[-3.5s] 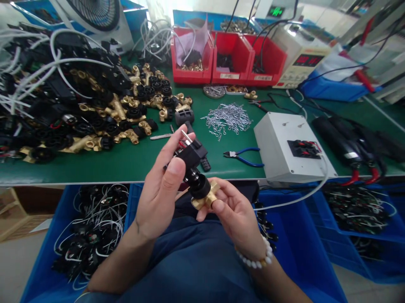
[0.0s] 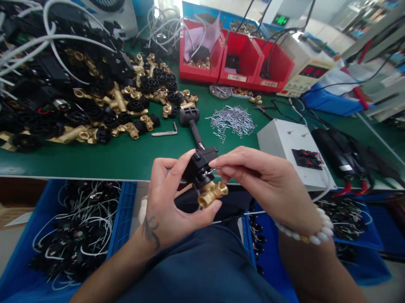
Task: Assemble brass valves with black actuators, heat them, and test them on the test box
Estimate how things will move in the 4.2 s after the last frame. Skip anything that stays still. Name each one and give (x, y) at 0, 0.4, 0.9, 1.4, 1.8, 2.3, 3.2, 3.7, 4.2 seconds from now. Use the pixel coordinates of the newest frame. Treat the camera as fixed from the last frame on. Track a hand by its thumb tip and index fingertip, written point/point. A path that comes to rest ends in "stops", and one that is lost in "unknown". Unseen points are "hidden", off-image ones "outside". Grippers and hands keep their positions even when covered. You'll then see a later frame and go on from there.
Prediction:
black actuator with brass valve: (204, 178) (207, 181) (197, 174) (198, 176) (199, 172) (201, 179) (191, 172) (187, 165) (199, 165)
black rubber mallet: (192, 125) (192, 125) (192, 125) (192, 125) (192, 125) (192, 125) (192, 125) (222, 102) (336, 104)
small metal retaining clip: (211, 171) (209, 179) hidden hidden hidden hidden hidden hidden hidden
small metal retaining clip: hidden hidden hidden hidden (217, 151) (204, 173) hidden hidden hidden
left hand: (213, 198)/(197, 151) (216, 202)/(202, 155) (205, 190)/(190, 151) (204, 191)/(191, 153) (206, 191)/(191, 151) (211, 197)/(193, 154) (199, 187)/(184, 153) (197, 179)/(181, 148) (208, 179)/(192, 147)
right hand: (222, 168)/(212, 168) (215, 174)/(209, 183) (236, 127)/(235, 123) (229, 144)/(227, 144) (223, 139)/(222, 140) (209, 168)/(208, 170) (202, 149)/(200, 137) (217, 129)/(219, 115) (335, 136)/(279, 158)

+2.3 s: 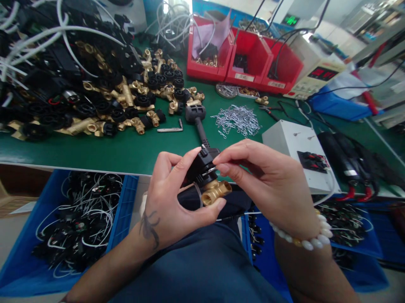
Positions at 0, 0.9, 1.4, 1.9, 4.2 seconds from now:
black actuator with brass valve: (208, 175) (196, 168) (193, 161) (204, 162) (207, 164)
black rubber mallet: (199, 124) (199, 124) (230, 100) (351, 104) (280, 132)
left hand: (216, 193)/(200, 150) (204, 183)/(190, 149) (202, 176)/(187, 144) (212, 176)/(198, 144) (214, 177)/(204, 145)
right hand: (217, 164)/(215, 166) (209, 146)/(207, 135) (223, 127)/(226, 114) (347, 136)/(287, 157) (269, 153)/(274, 177)

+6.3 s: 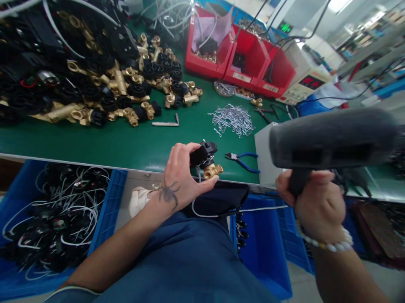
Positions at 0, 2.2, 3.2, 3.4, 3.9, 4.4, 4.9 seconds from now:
black rubber mallet: (320, 153) (297, 145) (241, 135) (219, 133) (217, 131) (248, 163) (341, 133)
left hand: (212, 175)/(201, 150) (212, 174)/(204, 146) (212, 175)/(201, 152) (211, 176)/(201, 166) (213, 177)/(205, 169) (213, 174)/(201, 166) (213, 174)/(201, 166)
right hand: (306, 171)/(276, 195) (297, 152)/(269, 183) (230, 164)/(224, 152) (211, 164)/(211, 142) (205, 165)/(207, 147) (259, 178)/(258, 181) (301, 166)/(285, 167)

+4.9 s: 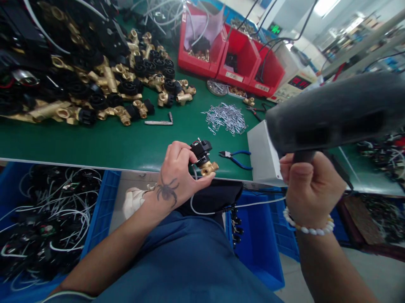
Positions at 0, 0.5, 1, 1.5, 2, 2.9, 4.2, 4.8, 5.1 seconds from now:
black actuator with brass valve: (202, 158) (199, 156) (202, 159) (200, 157) (194, 156) (233, 168) (233, 172) (240, 176) (231, 168)
black rubber mallet: (323, 128) (229, 156) (260, 147) (237, 155) (234, 142) (195, 136) (144, 92) stops
left hand: (208, 171)/(195, 164) (207, 170)/(194, 163) (208, 171)/(194, 164) (209, 170)/(194, 164) (200, 168)/(185, 162) (224, 174)/(230, 170) (166, 115)/(166, 104) (232, 184)/(237, 178) (238, 170)/(224, 154)
right hand: (289, 161)/(275, 163) (249, 169)/(261, 179) (255, 164)/(263, 171) (245, 169)/(259, 176) (230, 162)/(236, 173) (239, 172)/(237, 135) (248, 172)/(237, 150) (250, 175)/(241, 155) (244, 178)/(241, 143)

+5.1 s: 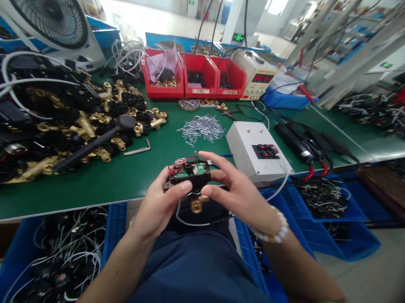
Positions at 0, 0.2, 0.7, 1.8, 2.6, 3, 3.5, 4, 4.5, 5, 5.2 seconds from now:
black actuator with brass valve: (192, 179) (189, 186) (192, 196) (200, 201) (189, 185) (189, 185) (187, 184) (184, 183) (181, 183) stops
left hand: (193, 181)/(191, 165) (194, 192)/(183, 168) (206, 217)/(187, 177) (207, 219)/(190, 176) (174, 172)/(190, 169) (170, 169)/(188, 164) (166, 170)/(184, 163) (169, 171)/(181, 167) (165, 171)/(188, 173) (164, 173)/(186, 175) (163, 173)/(185, 175)
right hand: (198, 187)/(198, 154) (254, 119)/(257, 110) (246, 127)/(246, 127) (250, 122)/(248, 129) (250, 122)/(247, 129) (250, 122)/(247, 129) (250, 121)/(248, 128) (249, 121)/(248, 129) (253, 111)/(251, 131) (248, 115)/(248, 129) (247, 116)/(248, 129)

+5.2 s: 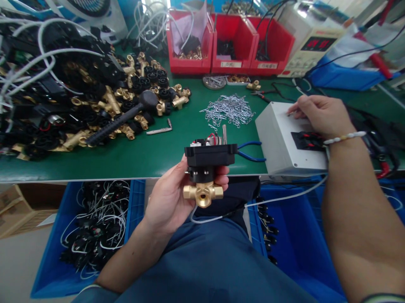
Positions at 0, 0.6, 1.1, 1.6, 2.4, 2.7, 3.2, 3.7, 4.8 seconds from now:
black actuator with brass valve: (206, 168) (205, 170) (206, 168) (206, 166) (200, 165) (175, 171) (174, 176) (180, 175) (179, 174)
left hand: (188, 155)/(215, 159) (189, 155)/(216, 159) (187, 154)/(214, 158) (186, 154)/(213, 156) (184, 157)/(211, 160) (175, 164)/(197, 158) (176, 163)/(198, 165) (176, 162)/(207, 162) (184, 153)/(204, 161)
right hand: (294, 94)/(289, 112) (285, 112)/(287, 111) (285, 111)/(288, 111) (286, 111)/(289, 111) (285, 111)/(288, 111) (284, 111)/(286, 110) (285, 112)/(285, 110) (288, 107)/(288, 107) (290, 106)/(288, 108)

